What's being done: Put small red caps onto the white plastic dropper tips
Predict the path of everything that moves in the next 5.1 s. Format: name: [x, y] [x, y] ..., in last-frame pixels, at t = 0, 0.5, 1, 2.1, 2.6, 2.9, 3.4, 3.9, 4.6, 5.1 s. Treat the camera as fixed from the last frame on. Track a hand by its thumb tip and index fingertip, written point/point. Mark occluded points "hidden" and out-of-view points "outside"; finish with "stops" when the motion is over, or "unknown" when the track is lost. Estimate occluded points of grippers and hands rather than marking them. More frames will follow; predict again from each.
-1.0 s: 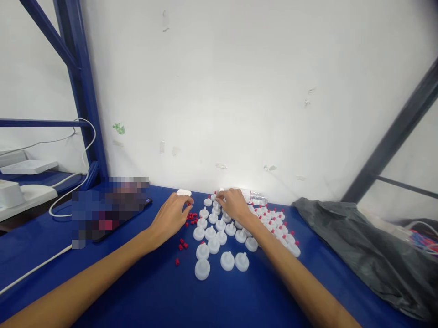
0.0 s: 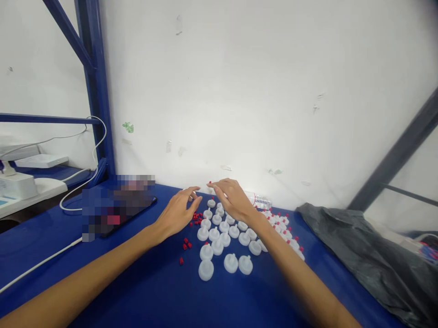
white plastic dropper tip: [212, 190] [199, 197] [208, 197] [218, 199] hidden hidden hidden hidden hidden hidden
white plastic dropper tip: [211, 203] [211, 203] [211, 203] [211, 203] [211, 204] [211, 194] [199, 195] [215, 189] hidden hidden
left hand: [200, 197]/[202, 194] [202, 203]/[201, 193] [201, 198]/[198, 205] [188, 207]/[193, 208] [188, 209]/[192, 213] [191, 199]/[193, 206] [191, 194]/[191, 204] unknown
right hand: [213, 188]/[205, 190] [198, 202]/[191, 201] [203, 203]/[200, 198] [213, 203]/[215, 194] [210, 199]/[208, 205] [208, 196]/[205, 195] [195, 200]/[187, 189] [209, 187]/[204, 186] [236, 199]/[233, 202] [244, 211]/[242, 213]

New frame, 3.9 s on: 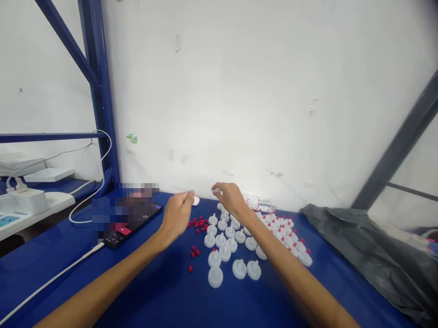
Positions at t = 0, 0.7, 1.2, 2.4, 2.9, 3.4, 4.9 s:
white plastic dropper tip: hidden hidden [252, 218] [268, 206] hidden hidden hidden
right hand: [212, 192]/[208, 191] [240, 202]/[237, 206] [248, 214]/[246, 217] [256, 203]/[256, 204] [246, 216]/[246, 219] [244, 211]/[236, 211] unknown

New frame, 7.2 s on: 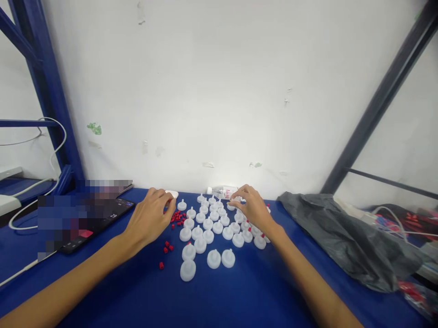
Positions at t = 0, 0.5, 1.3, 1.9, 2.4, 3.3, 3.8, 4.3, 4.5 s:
white plastic dropper tip: hidden hidden hidden [220, 210] [196, 218] [237, 202] hidden hidden hidden
white plastic dropper tip: hidden hidden hidden hidden hidden hidden hidden [231, 197] [210, 214]
left hand: [171, 199]/[171, 208] [167, 208]/[172, 208] [167, 211]/[169, 217] [186, 209]/[185, 215] [191, 212]/[185, 226] [169, 202]/[172, 205] [167, 211]/[171, 216] [168, 208]/[169, 218] [187, 210]/[185, 216]
right hand: [229, 202]/[231, 200] [230, 202]/[230, 208] [231, 200]/[231, 205] [217, 210]/[209, 213] [198, 222]/[190, 232] [236, 198]/[227, 200] [237, 199]/[237, 207] [228, 199]/[224, 196] [205, 219]/[198, 212]

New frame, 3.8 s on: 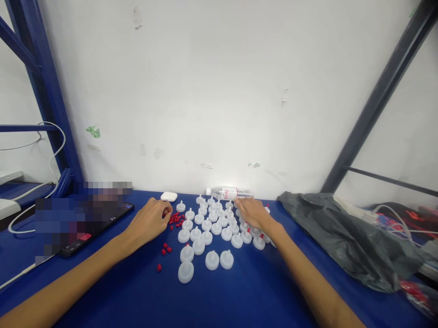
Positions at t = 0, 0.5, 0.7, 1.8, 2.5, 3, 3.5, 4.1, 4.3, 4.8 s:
white plastic dropper tip: hidden [230, 198] [209, 216] [243, 202] hidden hidden hidden hidden hidden hidden
white plastic dropper tip: hidden hidden hidden hidden hidden [245, 208] [228, 202] [201, 221] [198, 219] [245, 202]
left hand: [166, 212]/[170, 218] [167, 209]/[169, 219] [185, 212]/[184, 217] [168, 204]/[169, 212] [168, 211]/[172, 213] [168, 212]/[171, 217] [172, 207]/[175, 213] [196, 215]/[183, 236] [195, 210]/[181, 229] [175, 202]/[174, 211]
right hand: [236, 200]/[236, 208] [227, 200]/[222, 197] [204, 220]/[197, 213] [238, 196]/[235, 198] [236, 200]/[238, 209] [240, 207]/[242, 209] [222, 203]/[221, 199] [191, 226]/[190, 222] [197, 217]/[191, 215] [240, 200]/[240, 201]

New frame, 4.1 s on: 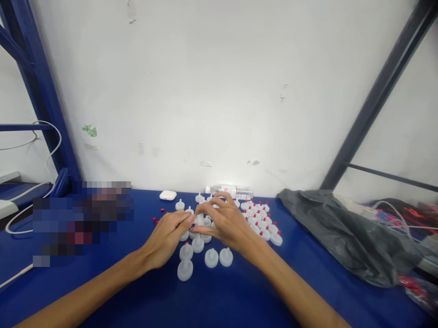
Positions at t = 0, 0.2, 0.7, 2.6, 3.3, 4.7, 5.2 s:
white plastic dropper tip: [200, 220] [197, 218] [245, 199] hidden hidden hidden hidden
white plastic dropper tip: hidden hidden hidden hidden [201, 225] [241, 210] hidden
left hand: [194, 214]/[182, 234] [194, 209]/[179, 228] [173, 200]/[173, 210] [182, 211]/[185, 218] [192, 221]/[194, 226] [171, 211]/[175, 212] [171, 214]/[175, 217]
right hand: [190, 225]/[189, 220] [195, 215]/[189, 214] [239, 198]/[240, 199] unknown

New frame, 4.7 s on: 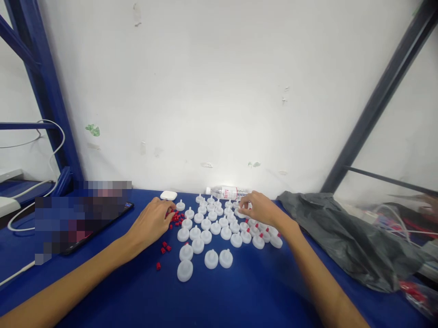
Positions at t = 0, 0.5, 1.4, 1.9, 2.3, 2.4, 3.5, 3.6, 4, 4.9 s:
white plastic dropper tip: hidden [242, 217] [218, 207] [215, 205] [248, 215] [247, 218] hidden hidden hidden hidden
white plastic dropper tip: hidden hidden hidden hidden hidden hidden [241, 214] [240, 214] [196, 232] [241, 212]
left hand: [172, 211]/[175, 212] [172, 214]/[176, 217] [189, 217]/[187, 221] [182, 210]/[173, 231] [177, 205]/[178, 212] [174, 206]/[178, 209] [172, 210]/[173, 214] [172, 209]/[174, 212] [189, 255]/[216, 245] [172, 211]/[174, 220]
right hand: [239, 209]/[241, 212] [243, 214]/[241, 217] [212, 212]/[211, 207] [215, 207]/[208, 204] [242, 211]/[244, 213] [242, 215]/[245, 218] [242, 210]/[248, 217] [241, 211]/[246, 217] [178, 263]/[199, 236] [235, 207]/[239, 210]

